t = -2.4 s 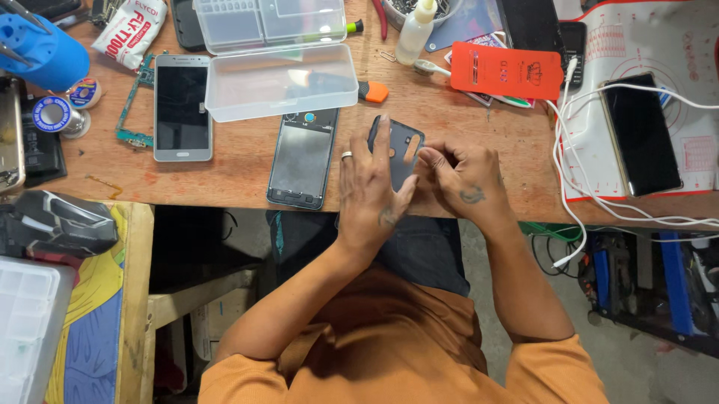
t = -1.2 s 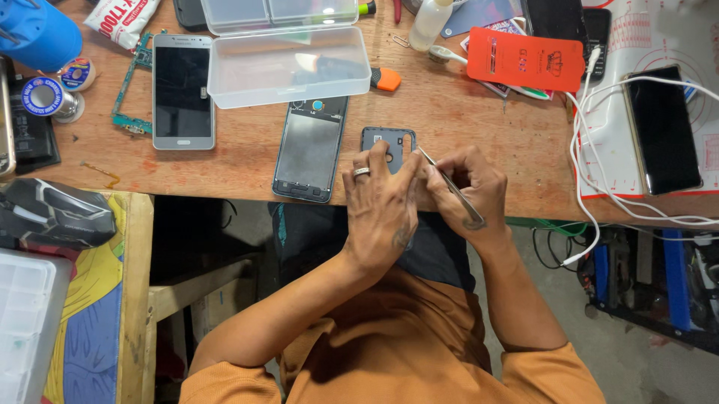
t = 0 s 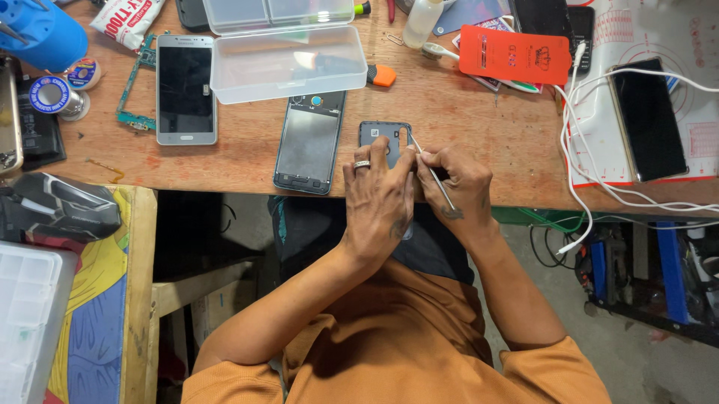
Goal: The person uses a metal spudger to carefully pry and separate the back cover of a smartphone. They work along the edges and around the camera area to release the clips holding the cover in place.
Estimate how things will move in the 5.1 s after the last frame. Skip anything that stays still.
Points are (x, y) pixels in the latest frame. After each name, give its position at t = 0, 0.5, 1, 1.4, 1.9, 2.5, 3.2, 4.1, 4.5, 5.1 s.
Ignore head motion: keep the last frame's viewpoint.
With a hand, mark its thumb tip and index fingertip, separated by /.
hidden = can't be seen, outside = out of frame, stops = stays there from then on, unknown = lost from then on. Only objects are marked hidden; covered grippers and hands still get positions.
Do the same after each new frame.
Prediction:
gray phone back cover: (385, 178) (385, 180) (386, 179) (385, 178) (385, 179) (385, 182) (383, 180) (368, 171) stops
thin metal spudger: (434, 175) (442, 167) (440, 170) (434, 167) (437, 165) (441, 168) (437, 159) (460, 172) stops
right hand: (420, 158)/(429, 159) (425, 153)/(435, 155) (421, 153)/(432, 156) (418, 151)/(429, 154) (419, 150)/(430, 151) (422, 152)/(432, 154) (419, 147)/(428, 146) (441, 159)/(450, 159) stops

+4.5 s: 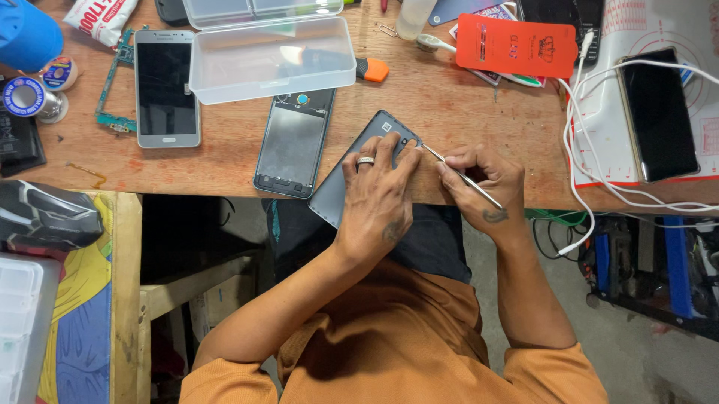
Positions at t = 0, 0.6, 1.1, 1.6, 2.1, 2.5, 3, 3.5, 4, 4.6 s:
thin metal spudger: (462, 176) (461, 173) (449, 165) (465, 161) (465, 182) (462, 177) (467, 168) (468, 179) (461, 173) (476, 170)
left hand: (398, 190)/(416, 146) (400, 189)/(418, 145) (401, 187)/(416, 143) (409, 186)/(421, 150) (413, 179)/(423, 156) stops
right hand: (441, 165)/(449, 164) (438, 162)/(447, 161) (431, 156)/(438, 153) (444, 152)/(452, 150) (446, 169)/(453, 169) (443, 162)/(451, 163) (447, 159)/(454, 162) (446, 166)/(452, 168) (443, 161)/(448, 161) (454, 159)/(462, 160)

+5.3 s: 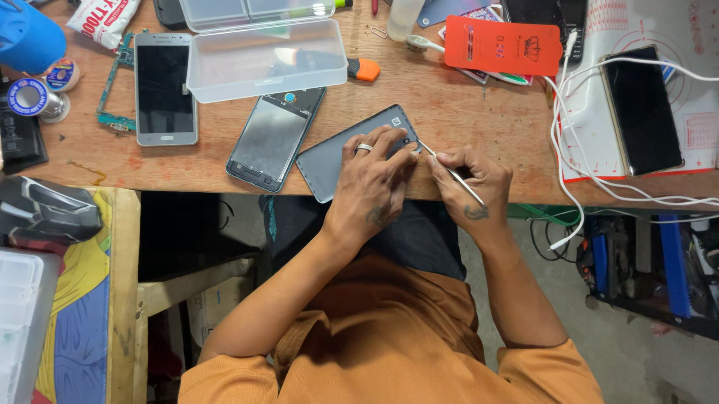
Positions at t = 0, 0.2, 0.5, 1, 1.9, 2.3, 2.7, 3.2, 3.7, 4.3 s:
thin metal spudger: (452, 173) (449, 171) (454, 169) (460, 174) (449, 175) (455, 171) (467, 183) (454, 186) (449, 182) (454, 176)
left hand: (407, 170)/(413, 153) (405, 171)/(413, 152) (405, 173)/(414, 152) (405, 177)/(413, 159) (408, 173)/(416, 155) (409, 175)/(417, 157) (407, 183)/(416, 167) stops
right hand: (432, 159)/(440, 159) (431, 158)/(439, 157) (434, 159)/(440, 159) (440, 160)/(448, 162) (429, 159)/(439, 159) (435, 161)/(441, 162) (445, 168)/(456, 172) (433, 172)/(442, 172) (429, 168)/(437, 167) (434, 166)/(441, 167)

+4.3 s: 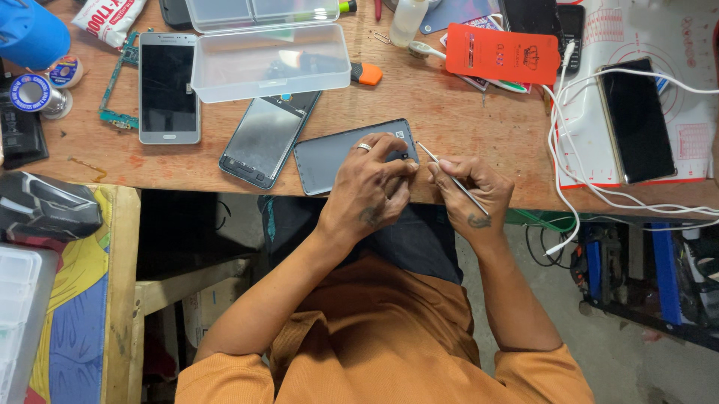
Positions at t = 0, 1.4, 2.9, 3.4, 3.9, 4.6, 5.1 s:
gray phone back cover: (356, 157) (360, 160) (361, 162) (360, 162) (360, 161) (362, 169) (366, 168)
thin metal spudger: (454, 178) (454, 176) (442, 186) (446, 194) (440, 189) (464, 182) (496, 210)
left hand: (406, 184)/(414, 168) (409, 188)/(417, 176) (414, 186)/(414, 175) (413, 185)/(416, 171) (414, 185)/(415, 172) (414, 160)/(413, 130) (444, 184)/(434, 186)
right hand: (434, 168)/(441, 169) (434, 163)/(443, 166) (427, 170)/(438, 174) (430, 174)/(440, 178) (426, 171)/(435, 173) (449, 174)/(461, 176) (479, 207)/(493, 206)

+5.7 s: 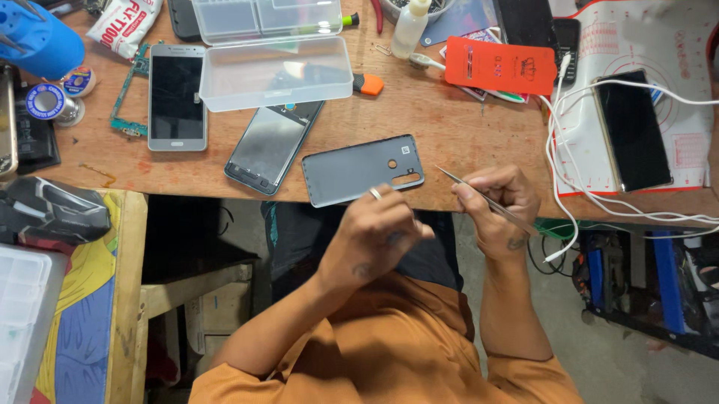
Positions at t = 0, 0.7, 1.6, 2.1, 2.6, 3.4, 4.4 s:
thin metal spudger: (486, 200) (450, 197) (442, 192) (444, 189) (456, 188) (445, 183) (445, 182)
left hand: (431, 234)/(405, 234) (410, 169)/(410, 153) (402, 177)/(410, 158) (397, 178)/(407, 157) (397, 176)/(408, 157) (405, 173)/(408, 157) (406, 172)/(407, 158)
right hand: (463, 185)/(480, 184) (432, 178)/(441, 180) (426, 175)/(437, 180) (425, 172)/(439, 181) (437, 171)/(448, 176) (427, 168)/(438, 172) (427, 167)/(435, 169)

